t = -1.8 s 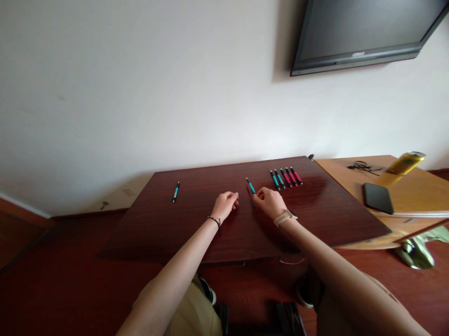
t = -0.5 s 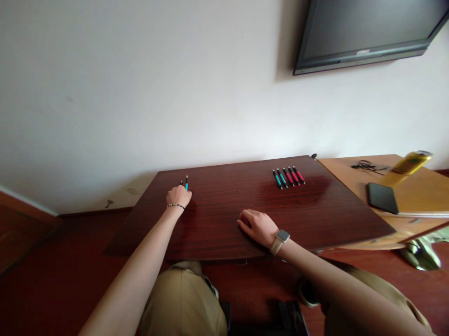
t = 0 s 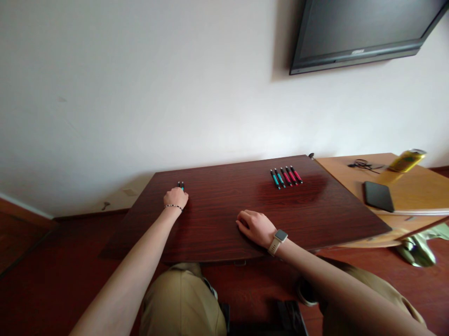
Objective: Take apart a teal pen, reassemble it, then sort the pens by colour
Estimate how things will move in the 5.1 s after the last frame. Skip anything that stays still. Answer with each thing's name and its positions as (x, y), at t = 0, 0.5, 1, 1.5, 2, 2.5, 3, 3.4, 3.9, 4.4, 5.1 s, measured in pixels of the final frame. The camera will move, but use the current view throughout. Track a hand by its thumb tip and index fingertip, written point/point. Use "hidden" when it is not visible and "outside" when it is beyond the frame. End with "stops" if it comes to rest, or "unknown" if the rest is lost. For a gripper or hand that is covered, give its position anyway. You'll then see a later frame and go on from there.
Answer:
teal pen: (276, 179) (276, 179) (276, 179) (276, 179) (276, 179) (276, 179) (275, 180) (236, 197) (197, 188) (185, 190) (188, 189)
left hand: (185, 194)/(180, 195) (182, 193)/(176, 193) (182, 193)/(177, 195) (177, 192)/(170, 194) (176, 194)/(171, 197) (176, 193)/(171, 196) (204, 198)/(202, 201) (241, 197)/(241, 204) (198, 196)/(197, 197) (187, 193)/(184, 194) (188, 192)/(186, 194)
right hand: (239, 222)/(241, 224) (239, 222)/(241, 224) (239, 222)/(241, 224) (240, 223)/(242, 224) (240, 223)/(242, 224) (279, 188)/(282, 188) (278, 188)/(280, 191) (250, 205)/(252, 208) (247, 213)/(247, 211) (247, 215)/(246, 214) (247, 216)/(246, 216)

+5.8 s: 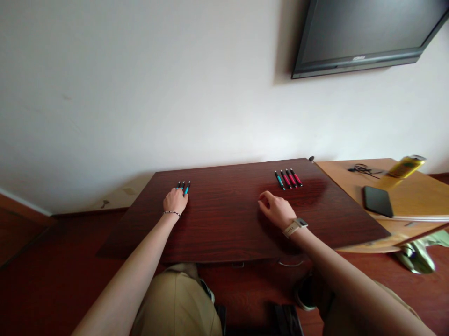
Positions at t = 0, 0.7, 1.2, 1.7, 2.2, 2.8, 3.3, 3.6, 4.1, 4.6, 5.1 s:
teal pen: (280, 180) (280, 180) (278, 181) (234, 194) (205, 189) (190, 189) stops
left hand: (188, 194)/(183, 196) (181, 195)/(176, 197) (185, 193)/(182, 194) (238, 197)/(238, 200) (205, 195)/(207, 196) (189, 194)/(188, 194) (192, 194)/(191, 195) (191, 192)/(189, 193) (186, 196)/(183, 198) (186, 196)/(183, 200) (192, 195)/(191, 197)
right hand: (261, 203)/(262, 201) (281, 188)/(287, 190) (279, 187)/(281, 193) (246, 207)/(248, 209) (249, 213)/(243, 212) (253, 219)/(243, 218) (253, 220)/(244, 219) (253, 219)/(244, 219) (253, 218)/(245, 217) (256, 212)/(249, 211) (287, 187)/(293, 183)

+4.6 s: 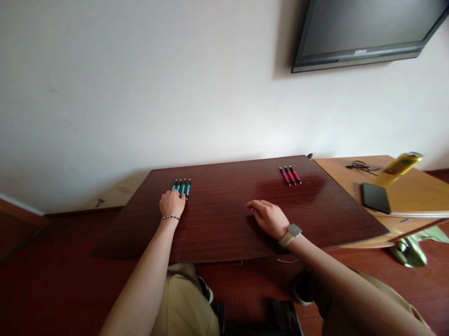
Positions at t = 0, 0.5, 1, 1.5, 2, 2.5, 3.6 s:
red pen: (286, 176) (286, 176) (277, 180) (218, 197) (192, 188) stops
left hand: (183, 194)/(180, 198) (189, 192)/(188, 195) (208, 198)/(208, 202) (230, 201)/(230, 205) (191, 194)/(192, 194) (194, 191)/(194, 193) (194, 198)/(195, 192)
right hand: (256, 210)/(248, 209) (287, 184)/(293, 180) (280, 186)/(283, 191) (231, 211)/(235, 216) (244, 217)/(238, 212) (251, 221)/(242, 215) (283, 192)/(277, 183)

